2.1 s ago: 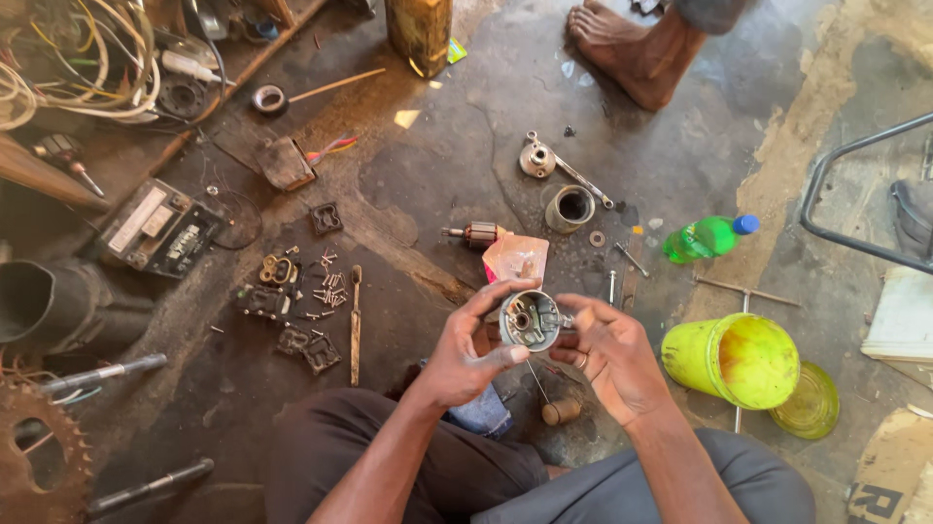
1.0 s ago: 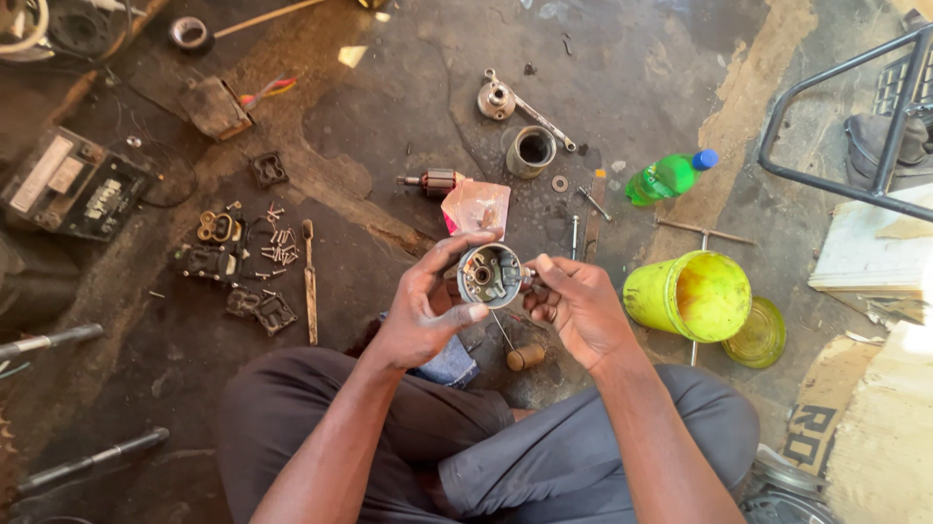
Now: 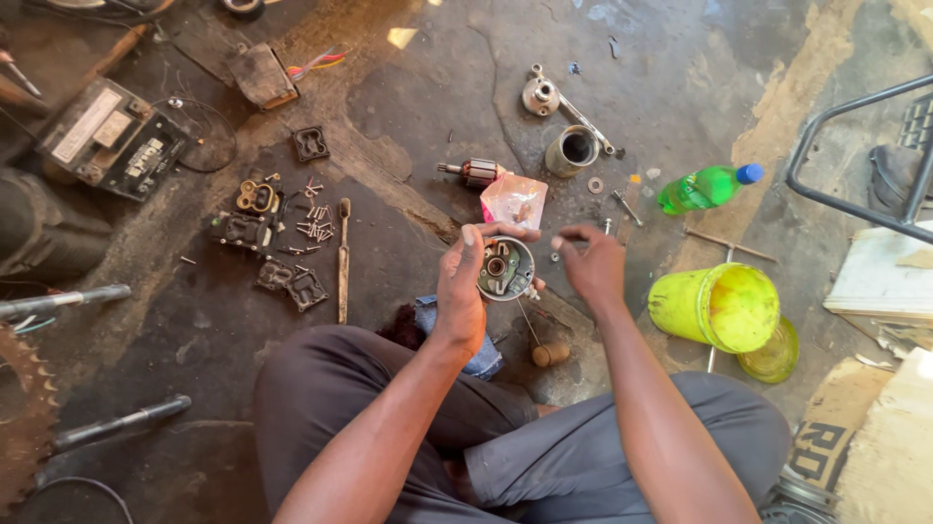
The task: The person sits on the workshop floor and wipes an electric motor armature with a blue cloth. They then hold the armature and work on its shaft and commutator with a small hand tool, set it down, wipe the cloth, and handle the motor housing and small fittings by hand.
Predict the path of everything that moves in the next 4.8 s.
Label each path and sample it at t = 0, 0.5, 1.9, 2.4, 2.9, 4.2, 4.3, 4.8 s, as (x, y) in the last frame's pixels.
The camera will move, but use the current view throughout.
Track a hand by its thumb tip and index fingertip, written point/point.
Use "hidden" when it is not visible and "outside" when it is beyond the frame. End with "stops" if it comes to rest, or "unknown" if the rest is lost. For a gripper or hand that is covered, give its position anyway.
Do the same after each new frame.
round metal motor end cap: (503, 268) (496, 266) (473, 257) (459, 238) (465, 248) (511, 282) (501, 280) (436, 239)
silver ring wrench: (580, 115) (580, 115) (567, 110) (678, 139) (567, 318) (642, 270) (632, 278) (486, 331)
small steel nut: (534, 285) (528, 285) (506, 272) (487, 251) (494, 262) (542, 293) (529, 299) (473, 242)
carbon brush with terminal bolt: (531, 284) (524, 284) (504, 271) (486, 251) (492, 262) hidden hidden (464, 243)
left hand: (465, 228)/(515, 233) (455, 235)/(504, 231) (463, 233)/(475, 227) (438, 208)/(454, 202) (439, 215)/(461, 213) (532, 269)/(529, 254) (523, 266)/(519, 251) (412, 212)/(447, 222)
right hand: (548, 232)/(554, 222) (533, 287)/(515, 293) (586, 133)/(584, 118) (653, 202)/(633, 183) (567, 300)/(542, 277) (632, 252)/(650, 251) (616, 264)/(636, 267) (484, 344)/(484, 341)

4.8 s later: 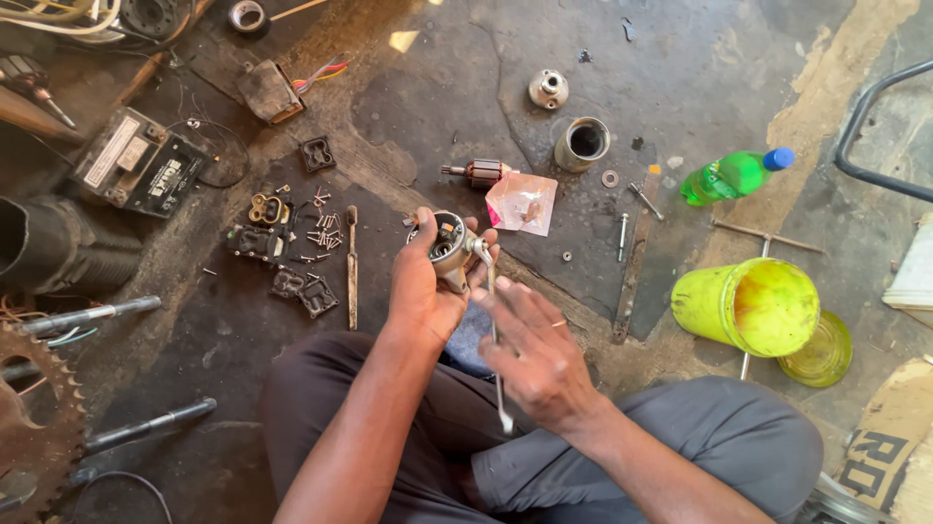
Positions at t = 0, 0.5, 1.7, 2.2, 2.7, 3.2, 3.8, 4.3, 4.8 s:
round metal motor end cap: (446, 242) (485, 262) (470, 248) (501, 265) stops
silver ring wrench: (494, 335) (547, 257) (498, 320) (515, 321) stops
small steel nut: (478, 245) (524, 282) (504, 264) (533, 285) (533, 278) (534, 278) (538, 280) stops
carbon brush with terminal bolt: (474, 245) (519, 281) (504, 264) (529, 284) (528, 277) (528, 276) (533, 279) stops
left hand: (419, 215)/(456, 223) (480, 233)/(496, 231) (464, 219)/(471, 213) (501, 239)/(504, 232) (498, 240)/(499, 233) (499, 240)/(500, 233) (506, 244)/(505, 236) (518, 253)/(511, 239) (502, 243)/(507, 234)
right hand: (492, 348)/(492, 345) (541, 327)/(522, 285) (538, 342)/(551, 332) (537, 296)/(531, 282) (551, 275)/(536, 275) (556, 287)/(554, 264) (559, 276)/(541, 276) (548, 284)/(536, 281) (551, 291)/(545, 277)

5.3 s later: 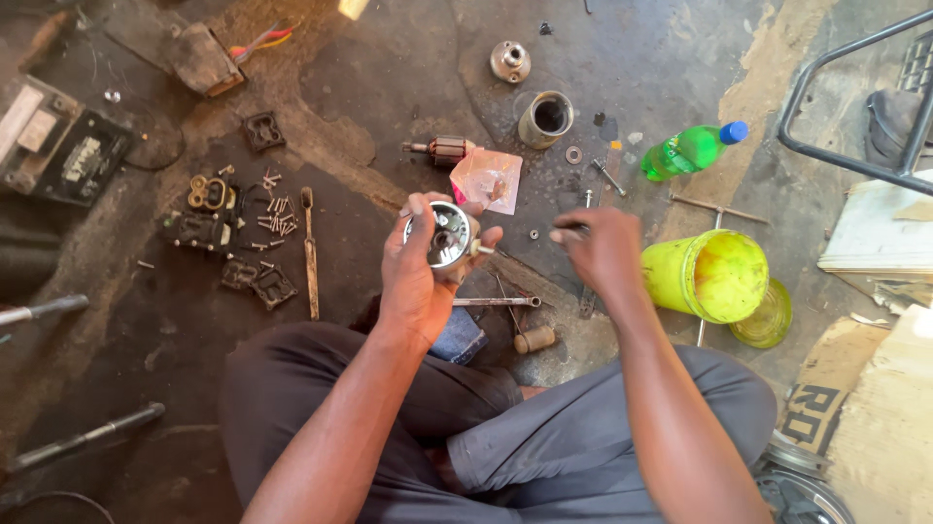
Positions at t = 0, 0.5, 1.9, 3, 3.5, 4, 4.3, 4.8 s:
round metal motor end cap: (445, 237) (445, 222) (440, 225) (456, 242) (440, 229) (457, 231) (457, 231) (491, 258)
small washer: (474, 247) (482, 233) (518, 230) hidden hidden hidden hidden hidden
carbon brush with terminal bolt: (483, 250) (486, 235) (477, 235) (490, 250) (474, 233) (484, 233) (474, 234) (503, 226)
left hand: (416, 202)/(447, 204) (423, 189)/(444, 187) (422, 189)/(439, 182) (439, 278)/(461, 201) (399, 250)/(440, 181) (421, 240)/(460, 187) (424, 240)/(464, 192) (483, 203)/(512, 225)
right hand: (551, 230)/(555, 214) (519, 230)/(506, 209) (515, 231)/(512, 216) (492, 243)/(488, 262) (495, 237)/(476, 252) (500, 231)/(499, 226) (490, 265)/(484, 231) (516, 225)/(516, 212)

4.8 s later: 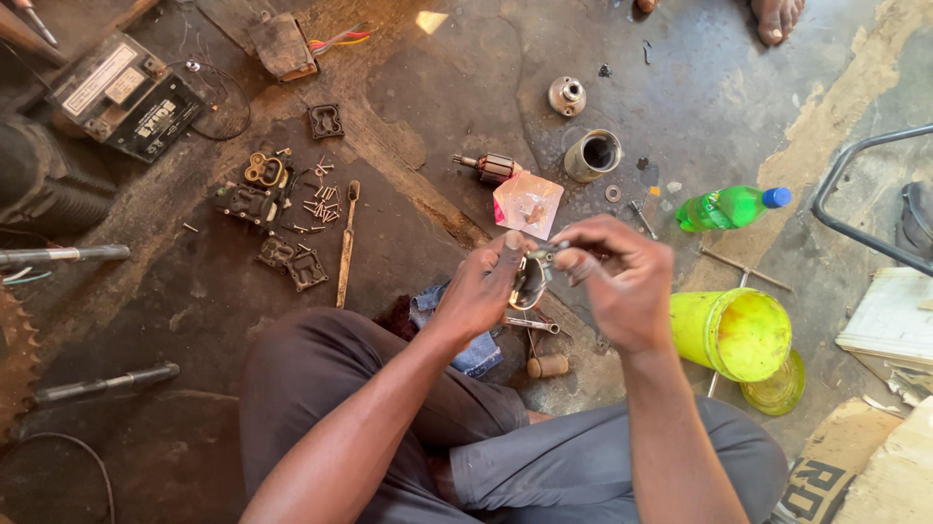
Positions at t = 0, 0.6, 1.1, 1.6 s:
round metal motor end cap: (526, 281) (511, 259) (498, 242) (498, 242)
carbon brush with terminal bolt: (545, 252) (574, 266) (559, 271) (555, 301)
left hand: (531, 227)/(549, 252) (507, 323)/(486, 278) (555, 283)/(560, 267) (542, 318)/(552, 286)
right hand: (558, 253)/(560, 241) (595, 266)/(587, 254) (577, 282)/(574, 258) (589, 305)/(582, 297)

